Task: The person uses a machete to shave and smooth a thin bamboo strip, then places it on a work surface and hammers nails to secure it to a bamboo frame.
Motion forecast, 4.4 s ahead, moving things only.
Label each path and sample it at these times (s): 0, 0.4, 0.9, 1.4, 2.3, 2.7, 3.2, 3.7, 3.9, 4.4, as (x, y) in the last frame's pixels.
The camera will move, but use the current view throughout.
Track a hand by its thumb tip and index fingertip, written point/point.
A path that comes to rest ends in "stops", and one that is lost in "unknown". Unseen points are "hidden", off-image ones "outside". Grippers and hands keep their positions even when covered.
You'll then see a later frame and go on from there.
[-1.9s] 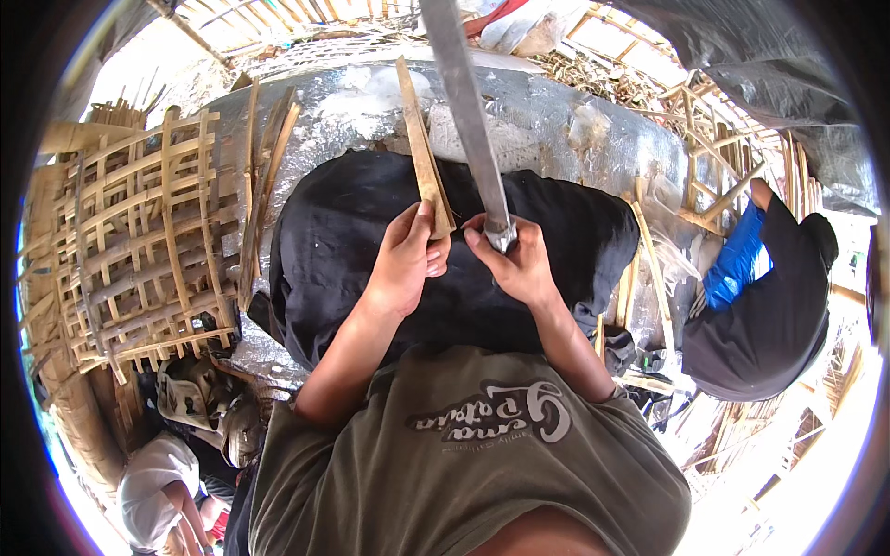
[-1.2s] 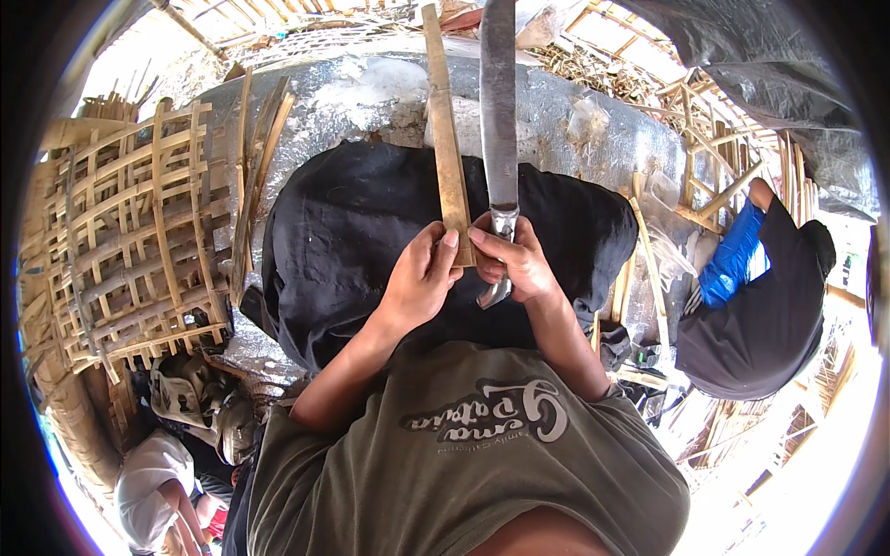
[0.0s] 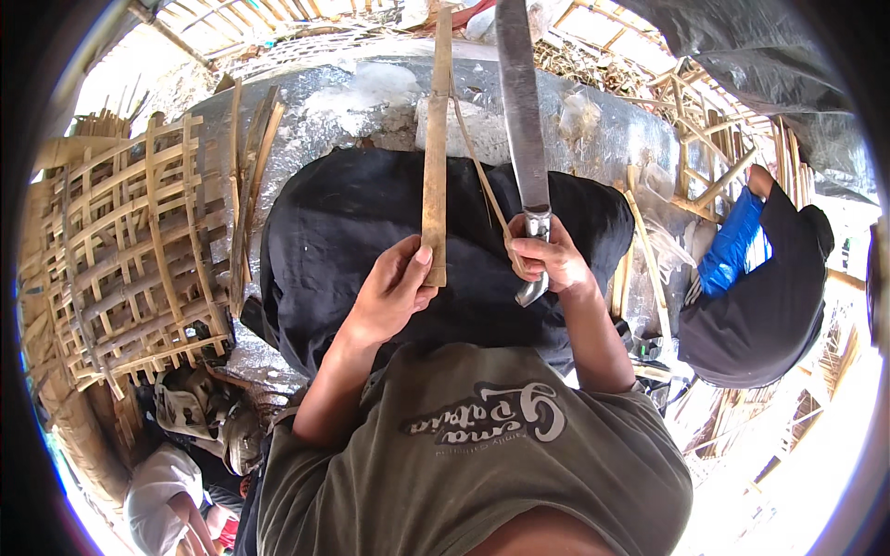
steel machete: (524, 139) (535, 132) (535, 137) (479, 189) (497, 168) (505, 157) (456, 141) (422, 131) (411, 130) (410, 115)
thin bamboo strip with a node: (437, 139) (425, 147) (411, 169) (451, 183) (435, 173) (452, 155) (454, 158) (443, 165) (437, 165) (418, 158)
left hand: (428, 245)/(439, 265) (404, 250)/(417, 267) (378, 271)/(393, 277) (459, 278)/(461, 295) (428, 223)/(447, 242) (441, 177)/(464, 192) (446, 187)/(469, 199) (436, 201)/(463, 215) (425, 209)/(450, 219) (398, 217)/(415, 233)
right hand: (512, 243)/(512, 241) (540, 244)/(536, 241) (554, 254)/(549, 252) (488, 283)/(497, 285) (499, 290)/(503, 294) (502, 316)/(514, 312) (499, 274)/(512, 269) (493, 228)/(504, 218) (485, 208)/(497, 202) (489, 159)/(496, 148)

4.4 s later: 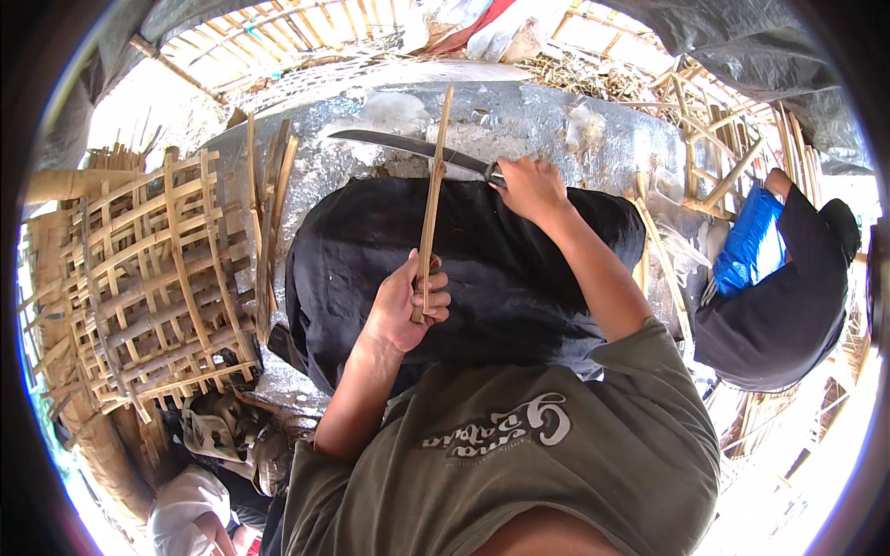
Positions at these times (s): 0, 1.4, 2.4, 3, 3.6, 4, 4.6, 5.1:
steel machete: (423, 147) (434, 142) (590, 39) (503, 120) (388, 207) (364, 239) (409, 158) (429, 114)
thin bamboo strip with a node: (434, 192) (438, 193) (403, 146) (446, 155) (455, 158) (436, 156) (459, 174) (463, 161)
left hand: (418, 250)/(435, 264) (407, 266)/(424, 288) (341, 241)/(362, 274) (410, 253)/(409, 276) (434, 272)/(425, 282) (438, 268)/(429, 275) (444, 291)/(433, 286) (443, 294)/(429, 289)
right hand: (501, 185)/(508, 174) (526, 143)/(525, 138) (624, 104)/(630, 97) (530, 149)/(542, 145) (503, 232)/(502, 221) (481, 254)/(481, 244) (516, 199)/(517, 189) (534, 172)/(534, 167)

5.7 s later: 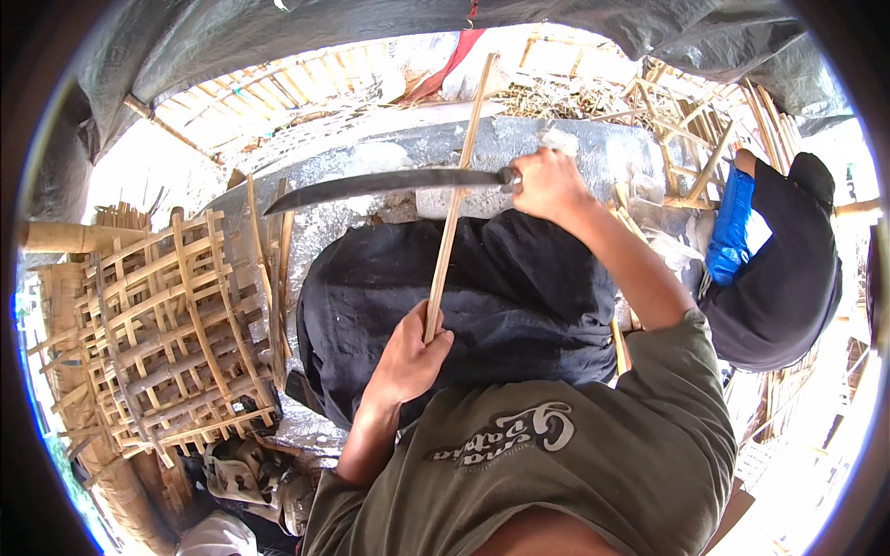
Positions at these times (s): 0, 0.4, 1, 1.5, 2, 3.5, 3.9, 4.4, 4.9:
steel machete: (400, 179) (396, 193) (416, 164) (452, 151) (555, 121) (540, 94) (506, 118) (520, 180) (426, 180)
thin bamboo strip with a node: (456, 202) (470, 211) (466, 203) (475, 220) (493, 214) (462, 246) (463, 248) (473, 244) (458, 214)
left hand: (448, 338)/(436, 335) (446, 346)/(435, 341) (445, 358)/(428, 347) (453, 366)/(437, 354) (464, 344)/(463, 327) (436, 335)/(440, 332) (458, 322)/(469, 323) (473, 304)/(483, 315) (460, 284)/(455, 288)
right hand: (524, 177)/(523, 171) (522, 189)/(515, 180) (535, 178)/(534, 164) (555, 164)/(560, 155) (576, 149)/(577, 142) (590, 159)/(604, 162) (558, 177)/(578, 179) (537, 199)/(548, 192) (513, 214)/(517, 205)

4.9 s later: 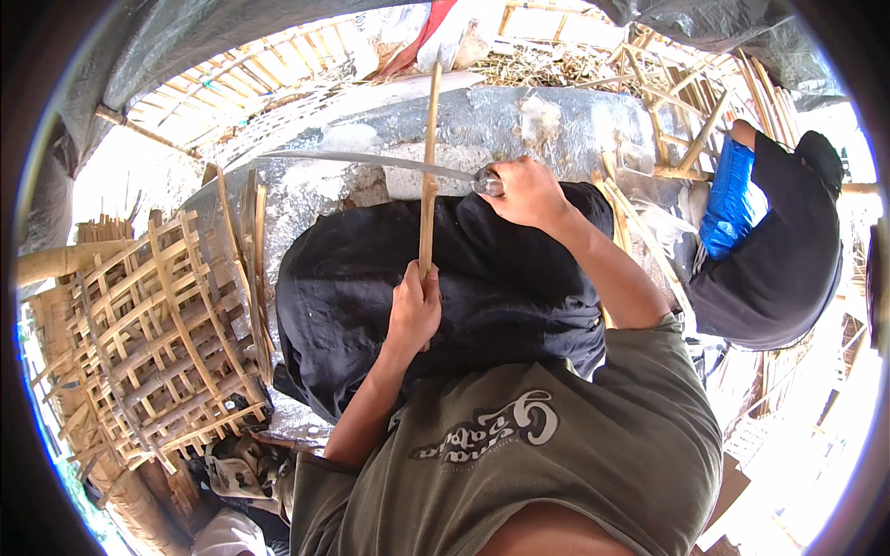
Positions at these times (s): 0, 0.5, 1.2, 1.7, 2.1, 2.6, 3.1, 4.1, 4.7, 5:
steel machete: (392, 161) (382, 193) (463, 118) (392, 180) (402, 198) (426, 113) (360, 149) (511, 12) (376, 128) (379, 143)
thin bamboo strip with a node: (428, 195) (429, 193) (458, 214) (440, 214) (428, 219) (433, 213) (401, 179) (418, 208) (441, 174) (440, 177)
left hand: (434, 269)/(430, 273) (430, 274)/(421, 284) (434, 298)/(434, 297) (432, 282)/(437, 292) (424, 282)/(429, 294) (416, 297)/(420, 307) (391, 285)/(395, 286) (392, 328)/(390, 316) (421, 289)/(417, 283) (414, 308)/(412, 300)
right hand: (487, 191)/(492, 181) (476, 214)/(477, 198) (541, 160)/(546, 149) (487, 195)/(488, 184) (486, 200)/(487, 187) (515, 140)/(516, 134) (484, 133)/(487, 119) (566, 58)/(572, 49) (524, 138)/(525, 128) (529, 121)/(531, 111)

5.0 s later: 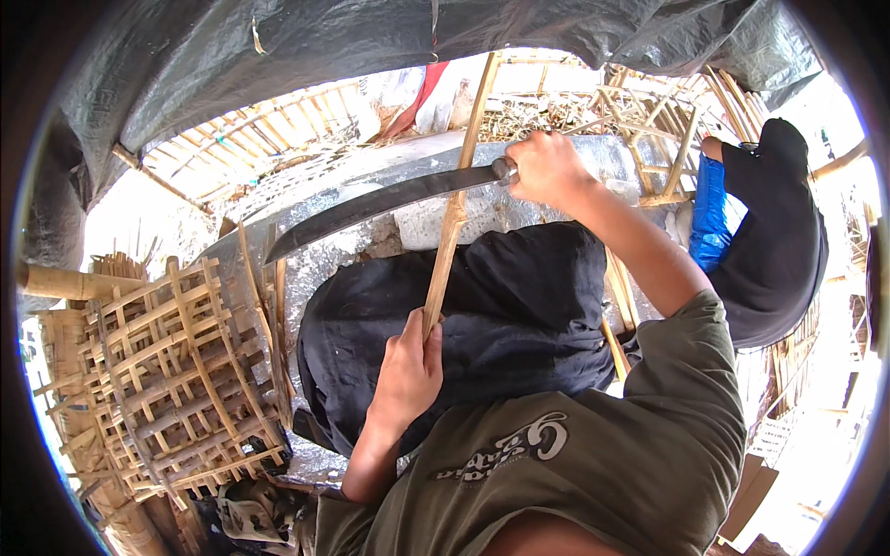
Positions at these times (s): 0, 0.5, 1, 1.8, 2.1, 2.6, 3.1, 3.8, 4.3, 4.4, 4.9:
steel machete: (396, 196) (561, 100) (596, 164) (582, 276) (559, 290) (544, 276) (534, 273) (428, 265) (423, 258) (429, 238) (444, 231)
thin bamboo strip with a node: (453, 220) (434, 228) (434, 270) (447, 273) (453, 280) (450, 280) (450, 277) (468, 249) (469, 237) (469, 233) (484, 226)
left hand: (438, 334)/(435, 328) (421, 328)/(417, 319) (426, 345)/(420, 348) (440, 342)/(429, 344) (450, 348)/(436, 344) (449, 346)/(458, 345) (451, 343)/(462, 343) (445, 340)/(440, 337) (443, 335)/(437, 333) (442, 333)/(435, 330) (450, 326)/(446, 319)
right hand: (522, 169)/(524, 160) (619, 160)/(629, 151) (594, 227)/(557, 224) (576, 329)/(555, 333) (567, 346)/(541, 354) (559, 341)/(530, 351) (552, 337)/(523, 350) (533, 262)/(534, 256) (533, 250)/(532, 242) (540, 234)/(539, 228) (554, 219)/(556, 209)

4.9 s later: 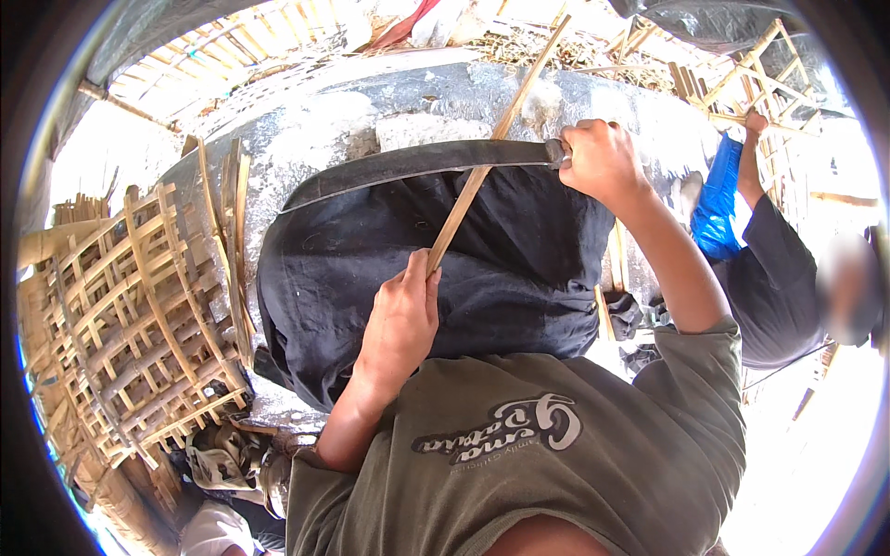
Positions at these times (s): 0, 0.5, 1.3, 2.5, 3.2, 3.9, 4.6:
steel machete: (434, 156) (561, 62) (430, 154) (458, 84) (513, 65) (522, 80) (648, 38)
thin bamboo strip with a node: (488, 157) (481, 196) (476, 187) (466, 174) (477, 202) (495, 204) (456, 197)
left hand: (434, 273)/(428, 265) (432, 300)/(427, 288) (429, 291)/(422, 286) (409, 288)/(404, 272) (411, 308)/(408, 290) (423, 299)/(420, 284) (381, 297)/(384, 295)
right hand: (567, 162)/(571, 152) (631, 130)/(630, 123) (555, 173)/(552, 168) (578, 136)/(573, 126) (611, 138)/(608, 129) (630, 145)/(631, 134) (645, 112)/(649, 116)

